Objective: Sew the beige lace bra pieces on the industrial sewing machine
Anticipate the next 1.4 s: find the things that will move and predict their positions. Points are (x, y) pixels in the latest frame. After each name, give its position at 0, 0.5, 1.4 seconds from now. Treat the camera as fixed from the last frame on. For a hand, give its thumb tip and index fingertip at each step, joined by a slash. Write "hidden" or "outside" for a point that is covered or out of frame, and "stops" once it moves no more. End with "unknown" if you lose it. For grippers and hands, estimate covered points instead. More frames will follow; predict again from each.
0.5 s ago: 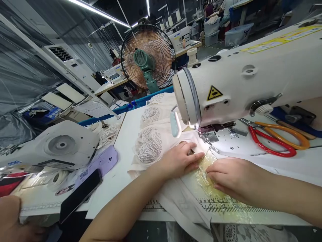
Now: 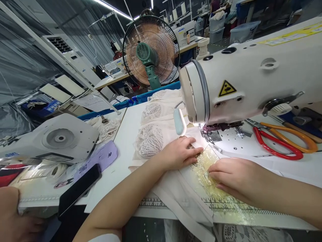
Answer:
left hand: (197, 160)/(202, 150) (196, 158)/(202, 150) (172, 161)/(173, 149)

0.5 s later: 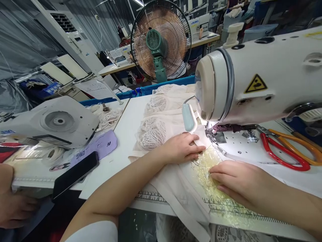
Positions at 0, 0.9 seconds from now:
left hand: (198, 157)/(205, 149) (172, 157)/(174, 145)

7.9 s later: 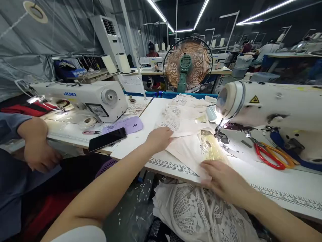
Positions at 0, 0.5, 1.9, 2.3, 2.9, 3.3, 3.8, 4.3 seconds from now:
beige lace bra piece: (179, 138) (179, 136) (180, 133) (191, 150) (181, 130) (182, 127) (184, 130) (182, 128)
left hand: (170, 139)/(171, 136) (161, 137)/(165, 137) (167, 144)/(168, 134) (177, 129)/(178, 129) (200, 129)/(200, 126) unknown
right hand: (204, 179)/(199, 168) (209, 176)/(200, 180) unknown

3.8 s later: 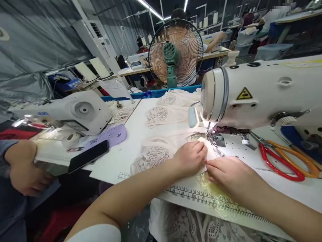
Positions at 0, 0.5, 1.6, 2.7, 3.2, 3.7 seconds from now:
beige lace bra piece: (169, 140) (167, 137) (165, 137) (166, 134) (166, 131) (168, 126)
left hand: (207, 159)/(207, 149) (206, 154)/(205, 145) (210, 156)/(208, 146) (208, 146)/(201, 146) (202, 152)/(207, 151) (200, 148)/(208, 148)
right hand: (213, 172)/(214, 178) (212, 173)/(211, 175) (212, 174)/(213, 176) (211, 171)/(206, 160) (214, 167)/(211, 159) (214, 168)/(210, 159)

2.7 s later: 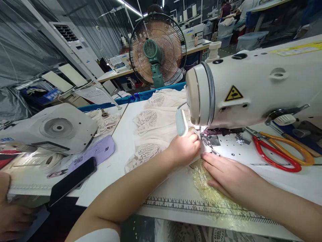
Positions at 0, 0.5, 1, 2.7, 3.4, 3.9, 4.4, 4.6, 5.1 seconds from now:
beige lace bra piece: (156, 143) (155, 140) (155, 134) (157, 122) stops
beige lace bra piece: (196, 233) (196, 233) hidden outside outside outside (186, 182) (171, 184) (166, 169)
left hand: (202, 149)/(196, 149) (197, 157)/(203, 154) (195, 152)/(203, 151) outside outside outside (104, 209)/(114, 194) (115, 186)/(111, 172) (194, 173)/(198, 164)

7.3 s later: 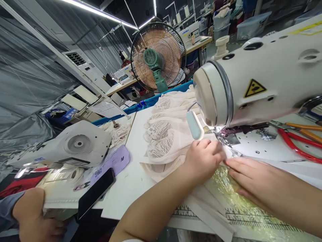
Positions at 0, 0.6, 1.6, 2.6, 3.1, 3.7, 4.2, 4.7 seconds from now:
beige lace bra piece: (174, 161) (175, 157) (176, 157) (178, 154) (176, 163) (199, 228) (179, 161) (179, 149)
left hand: (221, 158)/(220, 156) (208, 162)/(220, 157) (212, 161)/(218, 159) (204, 149)/(211, 147) (192, 152)/(195, 151) (158, 189)/(169, 175) (172, 142)/(176, 136) (205, 125)/(202, 123)
right hand: (236, 180)/(228, 175) (235, 185)/(224, 171) (237, 189)/(227, 177) (238, 190)/(226, 180) (221, 240)/(204, 214) outside (225, 167)/(226, 170) (214, 169)/(205, 155)

